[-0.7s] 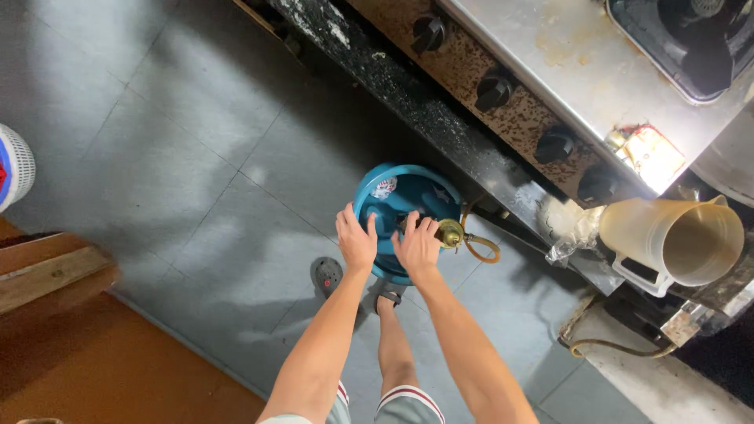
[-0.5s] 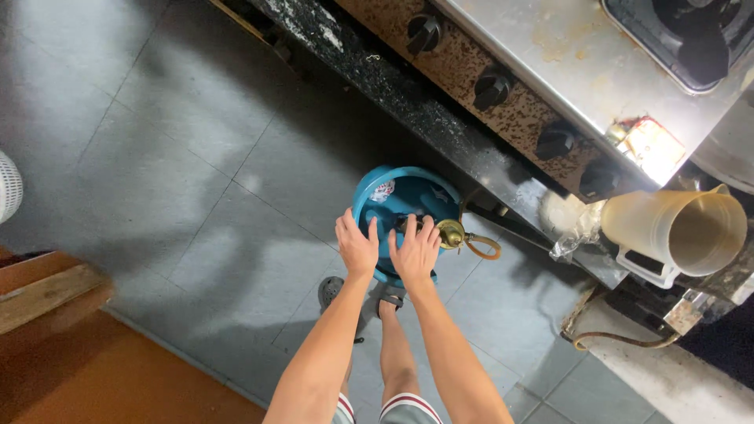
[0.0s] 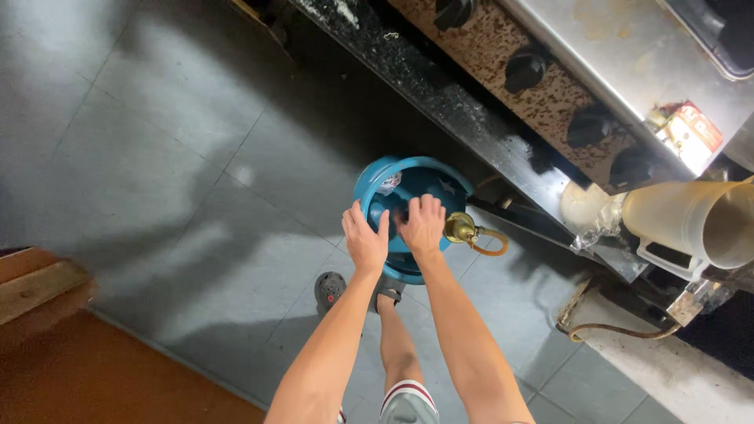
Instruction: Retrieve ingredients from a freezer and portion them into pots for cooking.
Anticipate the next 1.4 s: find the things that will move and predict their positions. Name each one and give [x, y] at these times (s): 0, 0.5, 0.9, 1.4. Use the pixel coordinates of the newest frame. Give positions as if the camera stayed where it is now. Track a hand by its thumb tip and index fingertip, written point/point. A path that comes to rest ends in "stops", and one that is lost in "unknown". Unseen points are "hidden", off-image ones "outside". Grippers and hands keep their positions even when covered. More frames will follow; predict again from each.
right hand: [396, 209]/[411, 207] [393, 215]/[403, 209] [397, 220]/[402, 221] [403, 215]/[420, 201]

